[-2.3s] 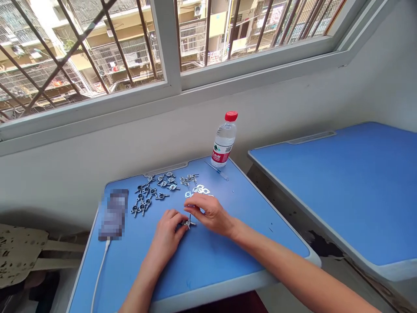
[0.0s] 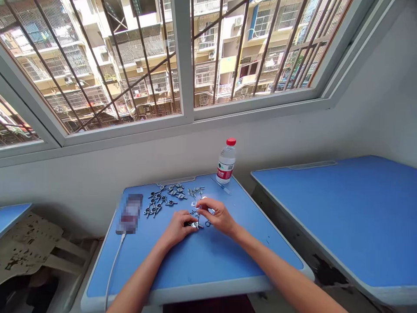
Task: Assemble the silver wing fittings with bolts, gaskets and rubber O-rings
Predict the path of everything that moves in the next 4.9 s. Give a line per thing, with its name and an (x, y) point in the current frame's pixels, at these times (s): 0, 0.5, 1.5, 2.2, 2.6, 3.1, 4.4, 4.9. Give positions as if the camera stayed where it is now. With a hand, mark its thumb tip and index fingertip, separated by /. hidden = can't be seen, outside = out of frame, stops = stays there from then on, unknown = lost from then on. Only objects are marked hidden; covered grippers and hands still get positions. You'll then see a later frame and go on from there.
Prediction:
right hand: (197, 209)/(196, 209) (197, 210)/(192, 208) (198, 207)/(198, 208) (199, 206)/(199, 207) (199, 209)/(200, 211) (198, 210)/(202, 211) (194, 212)/(192, 213) (196, 210)/(188, 212)

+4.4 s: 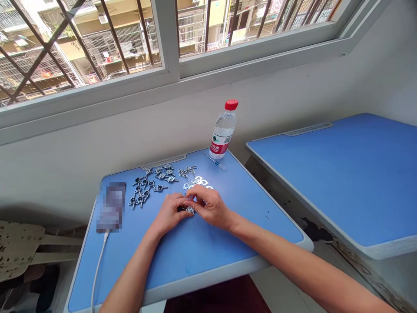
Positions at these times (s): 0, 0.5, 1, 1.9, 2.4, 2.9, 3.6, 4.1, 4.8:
right hand: (186, 200)/(184, 202) (189, 199)/(179, 203) (186, 198)/(185, 202) (188, 198)/(182, 201) (186, 199)/(188, 204) (189, 199)/(177, 195) (189, 193)/(188, 200) (193, 191)/(192, 194) (188, 194)/(193, 198)

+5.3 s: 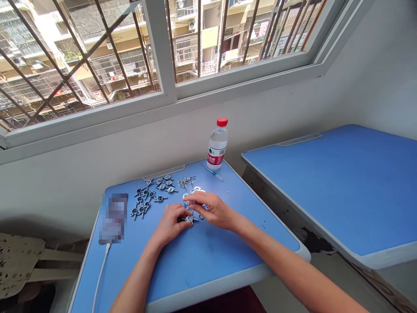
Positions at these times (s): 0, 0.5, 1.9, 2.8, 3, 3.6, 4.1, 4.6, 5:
right hand: (191, 204)/(183, 204) (190, 201)/(193, 206) (188, 201)/(191, 203) (190, 202)/(187, 202) (190, 203)/(184, 200) (190, 203)/(192, 205) (189, 203)/(192, 207) (189, 205)/(189, 209) (188, 208)/(183, 209)

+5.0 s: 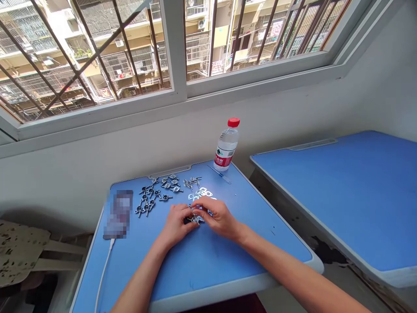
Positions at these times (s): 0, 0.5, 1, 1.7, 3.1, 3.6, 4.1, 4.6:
silver wing fitting: (195, 220) (196, 220) (196, 219) (195, 220) (195, 220) (193, 220) (180, 210) (154, 181)
small thin screwdriver: (198, 214) (199, 212) (200, 210) (200, 211) (200, 212) (198, 215) (200, 206) (201, 206)
left hand: (197, 222)/(198, 221) (197, 220)/(197, 221) (192, 222)/(197, 220) (192, 222)/(198, 220) (195, 221)/(197, 220) (195, 222)/(196, 220) (185, 211)/(185, 208) (157, 181)/(158, 179)
right hand: (195, 209)/(190, 209) (192, 206)/(191, 212) (199, 201)/(195, 199) (201, 202)/(193, 199) (200, 204)/(197, 211) (197, 206)/(193, 210) (204, 193)/(200, 194) (204, 192)/(200, 194)

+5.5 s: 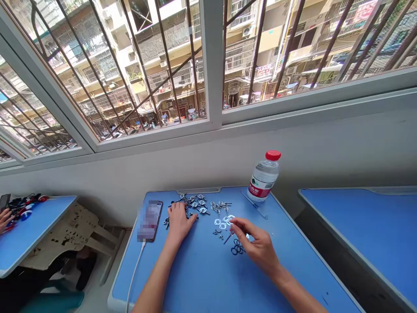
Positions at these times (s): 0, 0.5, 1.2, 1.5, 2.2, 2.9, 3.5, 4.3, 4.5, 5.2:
small thin screwdriver: (229, 237) (230, 237) (251, 224) (249, 226) (249, 226) hidden hidden hidden hidden hidden
silver wing fitting: hidden (186, 220) (187, 226) (193, 232) (216, 249) (216, 248) (215, 250) (214, 249) (213, 249) (217, 250)
white gasket: hidden hidden hidden hidden hidden (233, 218) (227, 214) (215, 249) stops
left hand: (194, 213)/(188, 207) (188, 220)/(188, 219) (189, 228)/(190, 226) (195, 234)/(198, 234) (217, 255)/(217, 250) (213, 253)/(217, 247) (212, 252)/(214, 249) (212, 251)/(215, 249) stops
right hand: (232, 226)/(229, 224) (233, 225)/(229, 223) (247, 210)/(245, 210) (247, 210)/(245, 209) (249, 210)/(246, 209) (238, 217)/(236, 219) (225, 211)/(228, 214) (223, 256)/(222, 262) (222, 257)/(222, 262) (242, 221)/(240, 224)

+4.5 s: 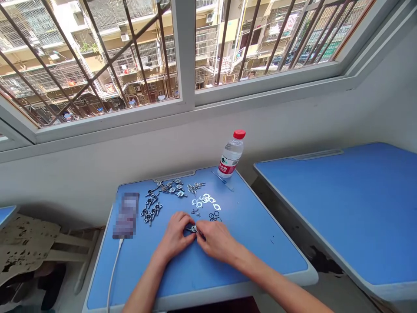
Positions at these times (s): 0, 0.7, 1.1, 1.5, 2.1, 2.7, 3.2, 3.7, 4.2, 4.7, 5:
left hand: (192, 231)/(195, 228) (194, 229)/(197, 227) (190, 232)/(197, 225) (182, 227)/(190, 219) (185, 207)/(191, 206) (199, 212)/(203, 206) (196, 210)/(197, 214) stops
right hand: (201, 234)/(201, 238) (215, 198)/(213, 200) (220, 204)/(219, 205) (219, 207)/(217, 205) (215, 207)/(214, 205) (202, 206)/(203, 209) (200, 211)/(200, 214) (199, 209)/(200, 213) (199, 208)/(201, 212) (201, 208)/(202, 212) (203, 206)/(204, 211)

